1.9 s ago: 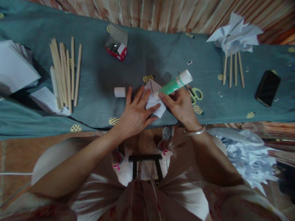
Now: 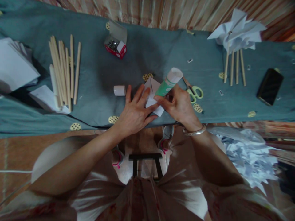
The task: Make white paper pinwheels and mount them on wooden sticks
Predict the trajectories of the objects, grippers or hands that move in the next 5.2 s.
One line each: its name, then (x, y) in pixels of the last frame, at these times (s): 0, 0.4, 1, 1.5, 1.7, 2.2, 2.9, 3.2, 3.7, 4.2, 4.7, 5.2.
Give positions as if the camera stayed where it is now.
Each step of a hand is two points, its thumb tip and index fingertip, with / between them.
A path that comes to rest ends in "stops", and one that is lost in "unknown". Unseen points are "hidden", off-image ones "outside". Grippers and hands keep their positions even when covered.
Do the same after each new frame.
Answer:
green and white glue stick: (168, 83) (165, 82) (164, 79) (167, 79) (168, 79) (169, 82) (165, 84) (179, 75) (197, 75) (174, 80) (173, 80) (168, 82)
white glue stick cap: (119, 90) (119, 90) (119, 90) (119, 90) (119, 90) (119, 90) (119, 90) (119, 90) (125, 91) (132, 92) (140, 90) (142, 91)
white pinwheel paper with diagonal slits: (154, 97) (154, 97) (154, 98) (154, 97) (154, 97) (154, 97) (154, 98) (155, 97) (162, 106) stops
right hand: (154, 97)/(162, 95) (153, 96)/(158, 93) (151, 94)/(156, 90) (154, 93)/(157, 87) (156, 93)/(159, 89) (156, 95)/(163, 93) (153, 97)/(158, 93) (161, 85)/(167, 85) (191, 72)/(185, 81) (174, 78)/(165, 82) (170, 80)/(164, 82) (164, 83)/(160, 86)

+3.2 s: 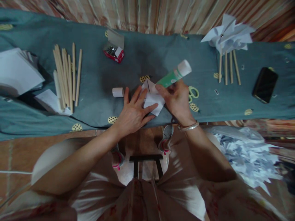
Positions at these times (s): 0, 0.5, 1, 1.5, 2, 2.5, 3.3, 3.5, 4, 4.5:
green and white glue stick: (173, 76) (189, 76) (166, 81) (165, 81) (162, 83) (154, 87) (122, 80) stops
white glue stick cap: (118, 92) (123, 93) (130, 94) (137, 91) (138, 92) (132, 97) (111, 92) (106, 91) stops
white pinwheel paper with diagonal slits: (152, 98) (156, 105) (156, 105) (156, 105) (156, 105) (156, 105) (152, 96) (154, 96) (154, 98) (155, 103)
left hand: (153, 116)/(157, 106) (139, 105)/(141, 86) (132, 98)/(131, 87) (140, 97)/(138, 85) (140, 97)/(140, 86) (142, 99)/(140, 88) (136, 104)/(135, 91) (147, 112)/(150, 107) (150, 112)/(149, 112) (151, 118)/(154, 114)
right hand: (157, 86)/(163, 86) (184, 73)/(179, 81) (166, 79)/(160, 83) (163, 81)/(159, 83) (157, 84)/(155, 87) (147, 90)/(145, 93) (163, 107)/(155, 107) (163, 108)/(155, 108) (161, 113)/(156, 109) (157, 112)/(156, 113)

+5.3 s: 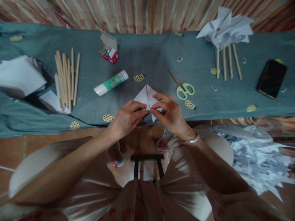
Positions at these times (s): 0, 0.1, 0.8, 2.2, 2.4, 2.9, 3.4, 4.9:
left hand: (145, 115)/(149, 113) (145, 115)/(150, 113) (145, 114)/(150, 113) (145, 113)/(150, 112) (145, 113)/(150, 113) (145, 113)/(149, 113) (133, 103)/(139, 104) (143, 118)/(147, 114)
right hand: (151, 110)/(151, 112) (151, 110)/(151, 112) (152, 110)/(151, 111) (155, 108)/(146, 107) (155, 110)/(146, 107) (156, 109)/(147, 104) (160, 108)/(151, 103) (149, 108)/(147, 111)

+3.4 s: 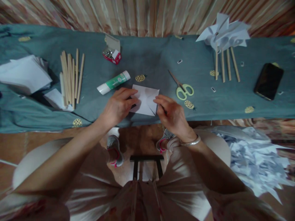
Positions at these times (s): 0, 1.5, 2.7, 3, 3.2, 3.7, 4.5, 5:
left hand: (134, 103)/(140, 103) (143, 117)/(148, 113) (143, 116)/(146, 114) (143, 116)/(146, 114) (143, 116)/(146, 114) (144, 116)/(146, 114) (144, 115)/(146, 113) (133, 105)/(138, 105)
right hand: (160, 107)/(152, 103) (149, 108)/(147, 110) (149, 111)/(148, 111) (149, 111)/(147, 111) (148, 111)/(147, 111) (150, 111)/(144, 109) (153, 109)/(144, 106) (162, 107)/(152, 101)

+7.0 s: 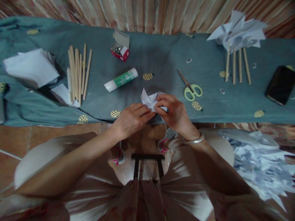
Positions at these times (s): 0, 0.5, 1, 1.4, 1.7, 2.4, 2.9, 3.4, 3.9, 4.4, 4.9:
left hand: (149, 117)/(154, 114) (151, 116)/(154, 115) (151, 117)/(152, 117) (151, 117)/(153, 116) (151, 117)/(153, 116) (150, 118)/(153, 116) (150, 117)/(153, 115) (139, 105)/(144, 104) (149, 115)/(149, 113) (148, 116)/(146, 117) (147, 119)/(155, 115)
right hand: (156, 107)/(154, 110) (156, 108)/(156, 108) (158, 110)/(156, 112) (158, 111)/(156, 113) (157, 111)/(153, 110) (158, 111)/(151, 108) (159, 111)/(152, 108) (169, 106)/(161, 103) (166, 109)/(158, 107) (162, 112)/(160, 111) (156, 109)/(154, 109)

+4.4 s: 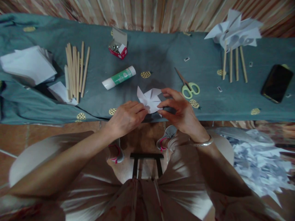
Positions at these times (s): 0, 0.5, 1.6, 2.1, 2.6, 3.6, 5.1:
left hand: (145, 114)/(144, 115) (145, 116)/(153, 113) (147, 116)/(149, 116) (147, 115)/(149, 115) (146, 115)/(150, 115) (146, 116)/(149, 114) (148, 115)/(152, 113)
right hand: (160, 110)/(158, 109) (154, 107)/(152, 107) (155, 111)/(152, 108) (154, 110)/(149, 109) (154, 110)/(149, 108) (152, 109)/(144, 107) (158, 102)/(160, 85)

